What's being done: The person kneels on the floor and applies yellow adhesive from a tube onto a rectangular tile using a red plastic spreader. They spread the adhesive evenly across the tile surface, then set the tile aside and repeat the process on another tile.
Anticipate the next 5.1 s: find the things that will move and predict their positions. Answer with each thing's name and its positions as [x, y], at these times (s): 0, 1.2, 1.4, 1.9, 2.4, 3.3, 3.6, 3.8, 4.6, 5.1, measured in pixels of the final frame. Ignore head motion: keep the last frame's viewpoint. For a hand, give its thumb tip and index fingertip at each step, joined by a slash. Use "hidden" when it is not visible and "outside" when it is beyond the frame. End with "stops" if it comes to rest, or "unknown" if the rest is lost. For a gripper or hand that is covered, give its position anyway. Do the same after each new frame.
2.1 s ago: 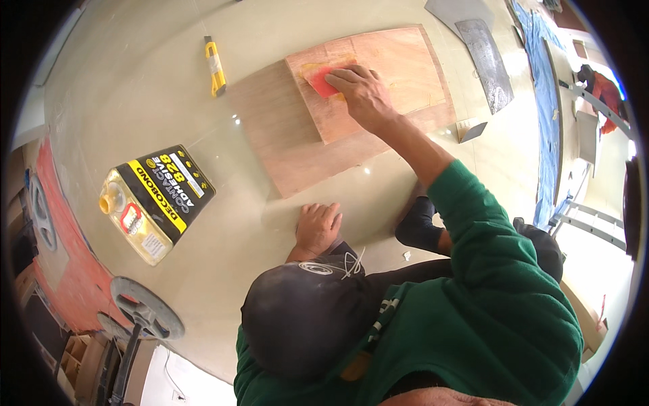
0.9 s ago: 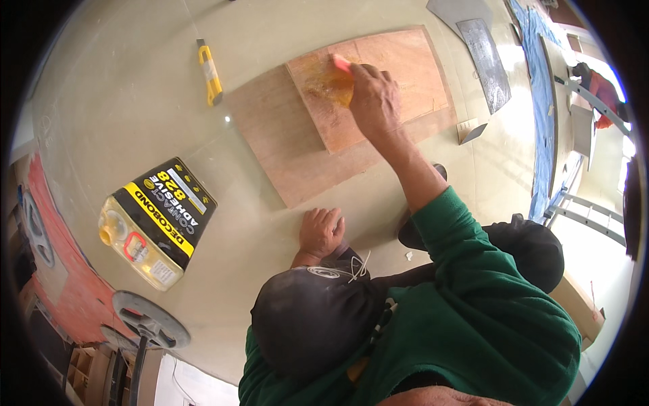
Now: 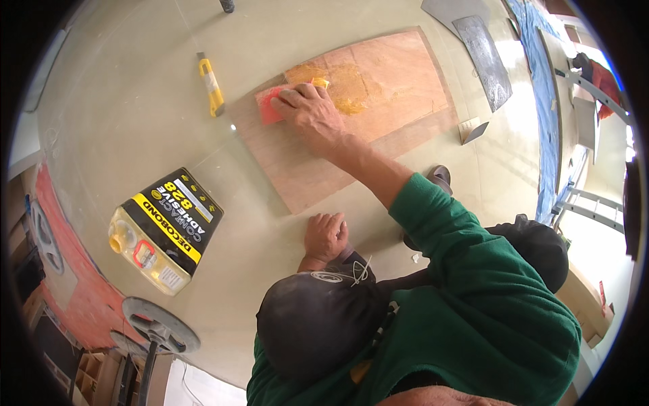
red plastic spreader: [272, 105] [330, 132] [336, 80] [345, 136] [352, 132] [327, 71] [348, 47] [348, 53] [374, 111] [346, 61]
right hand: [296, 112]/[281, 97] [355, 133]/[341, 121] [365, 91]/[348, 81] [366, 148]/[349, 133] [373, 146]/[361, 134] [354, 79]/[334, 66] [366, 58]/[352, 45] [367, 63]/[355, 51] [395, 113]/[380, 105] [370, 66]/[355, 53]

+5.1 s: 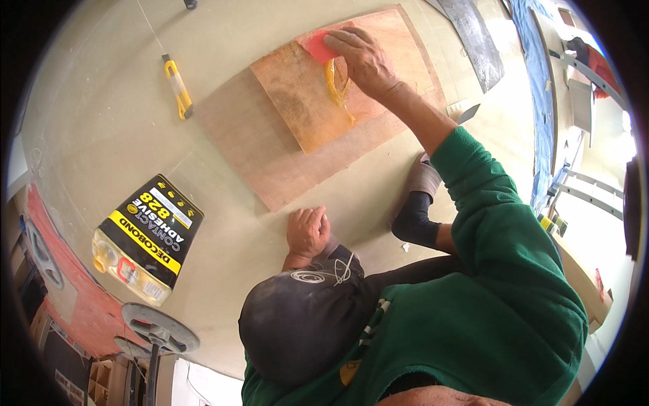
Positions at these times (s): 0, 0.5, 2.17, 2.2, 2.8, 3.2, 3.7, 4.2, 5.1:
red plastic spreader: [320, 46] [321, 71] [346, 77] [354, 86] [372, 61] [352, 79] [310, 72] [369, 34] [293, 104]
left hand: [324, 216]/[323, 208] [324, 216]/[324, 209] [324, 218]/[323, 209] [323, 218]/[323, 209] [324, 215]/[323, 207] [325, 216]/[324, 208] [323, 219]/[324, 210] [310, 223]/[308, 215] [322, 254]/[297, 250]
right hand: [347, 49]/[329, 36] [345, 72]/[325, 64] [370, 74]/[353, 70] [372, 81]/[355, 77] [395, 65]/[378, 53] [373, 69]/[347, 73] [322, 57]/[310, 67] [385, 28]/[366, 29] [299, 85]/[291, 95]

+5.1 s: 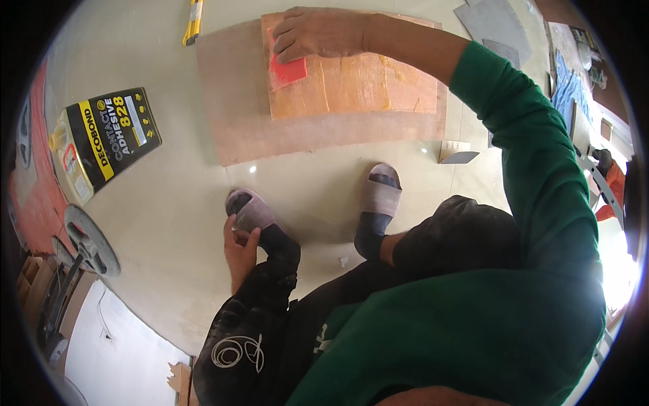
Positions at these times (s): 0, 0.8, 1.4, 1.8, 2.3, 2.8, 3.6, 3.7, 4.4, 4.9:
red plastic spreader: [287, 67] [418, 35] [445, 42] [277, 71] [425, 45] [428, 71] [464, 37] [445, 19] [283, 71] [383, 60]
left hand: [256, 230]/[235, 216] [255, 221]/[237, 207] [256, 222]/[240, 207] [257, 220]/[239, 206] [254, 218]/[238, 207] stops
right hand: [300, 52]/[289, 59] [432, 35]/[413, 35] [465, 48]/[447, 34] [301, 56]/[289, 62] [441, 44]/[424, 43] [448, 86]/[434, 65] [477, 38]/[462, 34] [463, 34]/[450, 28] [305, 57]/[285, 65] [398, 59]/[379, 62]

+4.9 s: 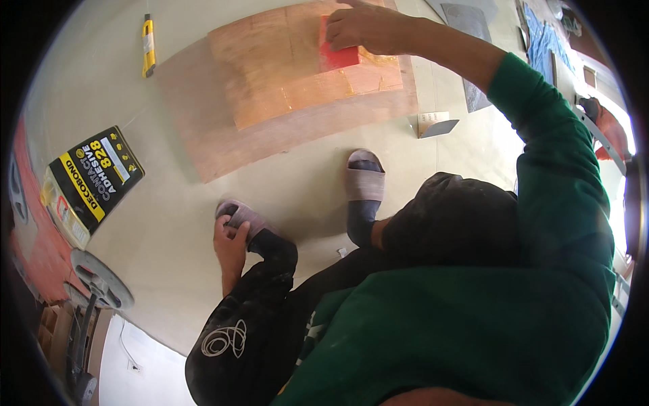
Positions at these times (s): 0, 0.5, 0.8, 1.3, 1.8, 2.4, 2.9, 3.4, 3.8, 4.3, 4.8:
red plastic spreader: [338, 47] [414, 67] [381, 79] [282, 78] [291, 85] [404, 77] [387, 90] [396, 76] [343, 92] [311, 131] [315, 95]
left hand: [245, 224]/[231, 217] [256, 213]/[245, 203] [259, 205]/[251, 196] [265, 197]/[257, 190] [263, 197]/[257, 190] [259, 198]/[254, 190] [261, 197]/[258, 189] [264, 196]/[260, 190] [266, 196]/[262, 189] stops
right hand: [353, 43]/[335, 50] [437, 65]/[412, 59] [402, 90]/[385, 72] [304, 73]/[277, 77] [307, 78]/[298, 88] [421, 75]/[404, 80] [397, 107]/[390, 88] [407, 95]/[403, 80] [358, 115]/[346, 99] [333, 142]/[315, 126] [331, 123]/[319, 109]

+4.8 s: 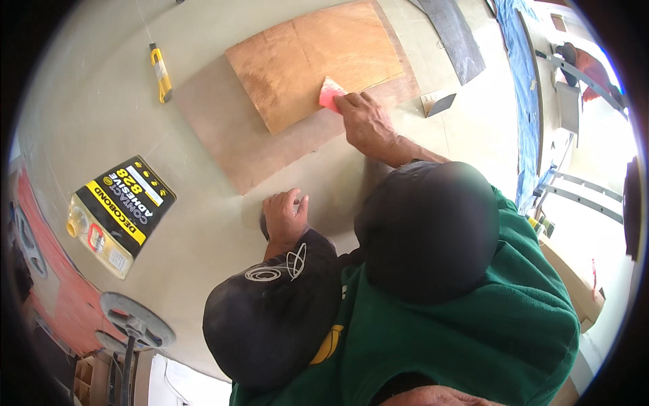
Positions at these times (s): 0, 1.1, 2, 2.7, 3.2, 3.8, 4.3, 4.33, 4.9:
red plastic spreader: [332, 94] [391, 71] [346, 83] [294, 141] [393, 57] [413, 98] [483, 190] [483, 192] [472, 143]
glue-coated plywood tile: [314, 63] [314, 63] [314, 63] [314, 63] [314, 60] [340, 78] [461, 135] [464, 138] [472, 148]
left hand: [304, 199]/[298, 191] [307, 196]/[301, 191] [306, 197]/[298, 191] [202, 129]/[206, 127] [233, 91]/[233, 99] [256, 80]/[234, 98] [471, 112]/[460, 106] [474, 114]/[463, 110] outside
right hand: [351, 117]/[337, 106] [401, 90]/[393, 77] [368, 100]/[355, 83] [313, 148]/[302, 139] [405, 58]/[391, 54] [423, 105]/[409, 98] [486, 194]/[480, 183] [487, 196]/[480, 185] [478, 144]/[468, 130]

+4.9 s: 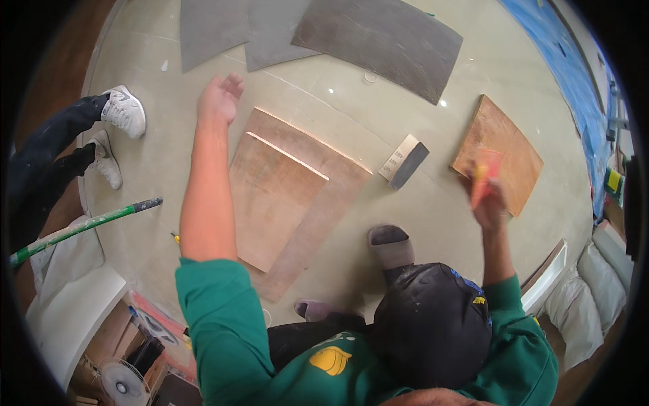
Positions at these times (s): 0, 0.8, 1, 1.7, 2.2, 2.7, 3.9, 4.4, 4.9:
red plastic spreader: [485, 177] [364, 146] [361, 144] [285, 193] [240, 239] [288, 254] [233, 244] [231, 262] [232, 251]
gray laminate sheet: [213, 27] [206, 18] [174, 43] [240, 256] [243, 251] [243, 246] [250, 250] stops
left hand: [218, 74]/[225, 75] [204, 36]/[206, 39] [165, 69]/[165, 63] [253, 248]/[251, 242] [257, 244]/[254, 241] [258, 241]/[258, 238] [271, 292]/[261, 291] [279, 255]/[279, 248] [280, 254]/[281, 251]
right hand: [491, 179]/[478, 155] [372, 145]/[365, 142] [373, 141]/[364, 138] [290, 197]/[294, 184] [257, 234]/[242, 233] [301, 260]/[290, 255] [231, 246]/[230, 231] [243, 262]/[235, 269] [237, 245]/[231, 248]

